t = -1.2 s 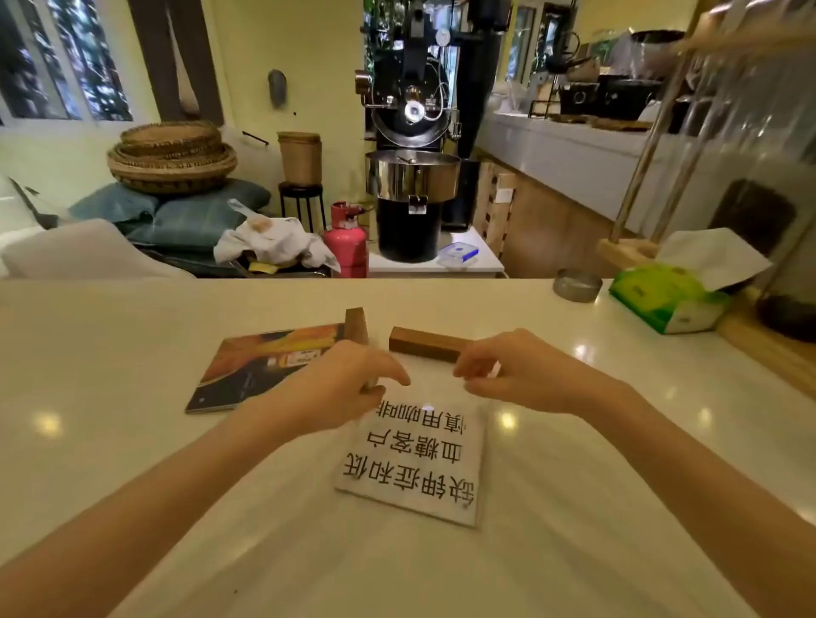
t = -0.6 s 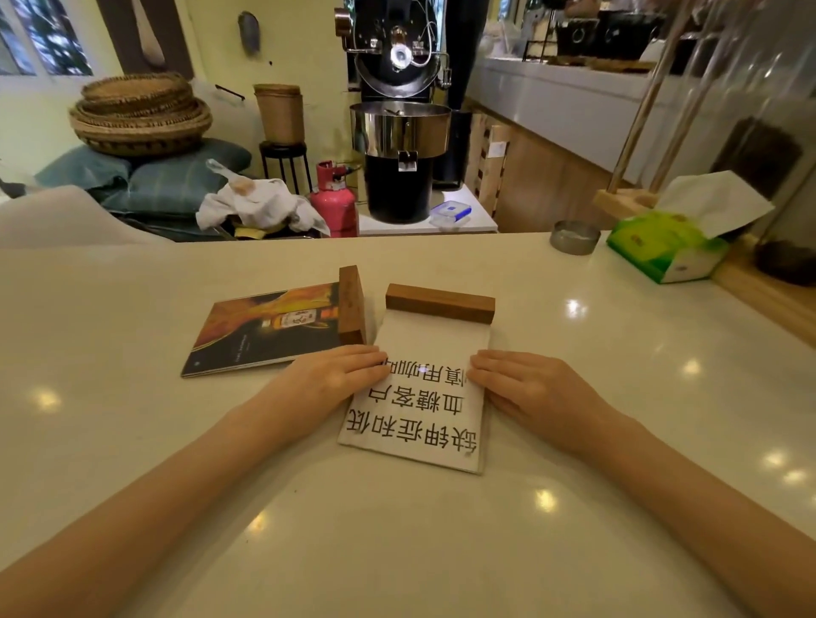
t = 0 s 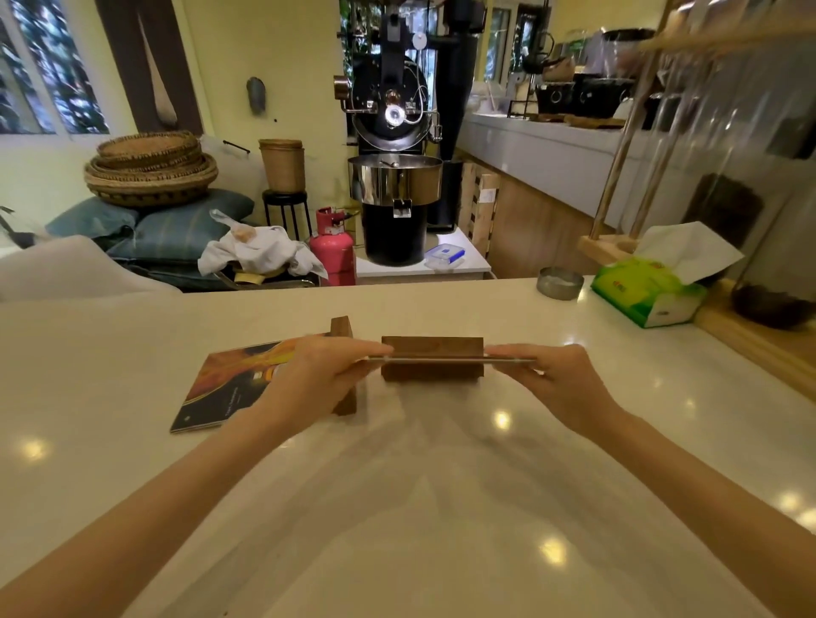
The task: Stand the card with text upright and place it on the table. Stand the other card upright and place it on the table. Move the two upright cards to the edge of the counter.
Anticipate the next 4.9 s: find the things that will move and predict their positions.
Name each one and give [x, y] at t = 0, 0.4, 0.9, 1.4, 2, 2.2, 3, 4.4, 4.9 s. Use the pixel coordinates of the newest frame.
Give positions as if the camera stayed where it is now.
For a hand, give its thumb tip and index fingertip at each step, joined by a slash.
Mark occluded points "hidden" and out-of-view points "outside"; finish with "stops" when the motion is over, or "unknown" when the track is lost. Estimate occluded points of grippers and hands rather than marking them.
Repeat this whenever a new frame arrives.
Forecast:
white Chinese text sign with wooden base: [433, 361] [437, 306] [435, 302] [437, 302] [437, 302] [437, 302] [437, 302] [435, 304] [484, 310]
colorful picture sign with wooden base: [259, 377] [259, 377] [259, 377] [259, 377] [251, 377] [253, 376] [292, 307] [347, 316] [382, 313]
left hand: [380, 367]/[387, 354] [385, 291]/[389, 277] [387, 285]/[389, 272] [305, 361]/[301, 331] [213, 424]/[216, 393] [216, 425]/[212, 389] [299, 283]/[270, 227] [358, 376]/[352, 338] [394, 375]/[378, 328]
right hand: [498, 365]/[489, 348] [487, 308]/[485, 298] [482, 300]/[480, 294] [387, 342]/[387, 336] [281, 400]/[281, 384] [302, 413]/[277, 376] [308, 363]/[312, 342] [468, 333]/[472, 326] [513, 349]/[518, 344]

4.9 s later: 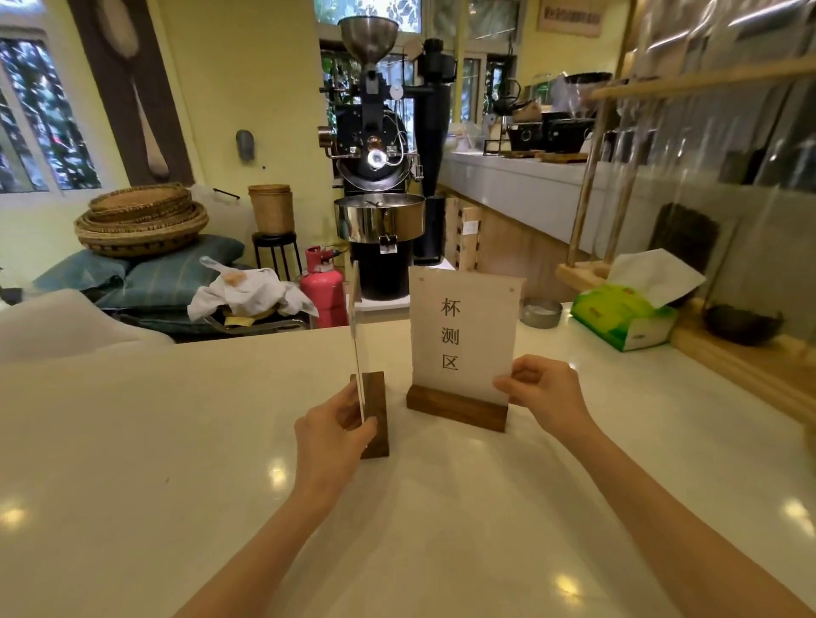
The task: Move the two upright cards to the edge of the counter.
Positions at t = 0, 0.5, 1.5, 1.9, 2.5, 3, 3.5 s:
white Chinese text sign with wooden base: [462, 348] [636, 350] [774, 322] [798, 321] [814, 316] stops
colorful picture sign with wooden base: [361, 359] [510, 338] [718, 319] [730, 319] [735, 318] [729, 322] [731, 326]
left hand: [378, 418]/[360, 372] [524, 397]/[515, 357] [728, 380]/[700, 342] [748, 381]/[711, 340] [759, 381]/[717, 343] [725, 413]/[706, 377] [732, 413]/[703, 376]
right hand: [494, 383]/[499, 378] [660, 399]/[673, 397] [769, 366]/[775, 367] [774, 364]/[778, 367] [815, 367]/[808, 362] [751, 354]/[748, 356] [756, 356]/[753, 359]

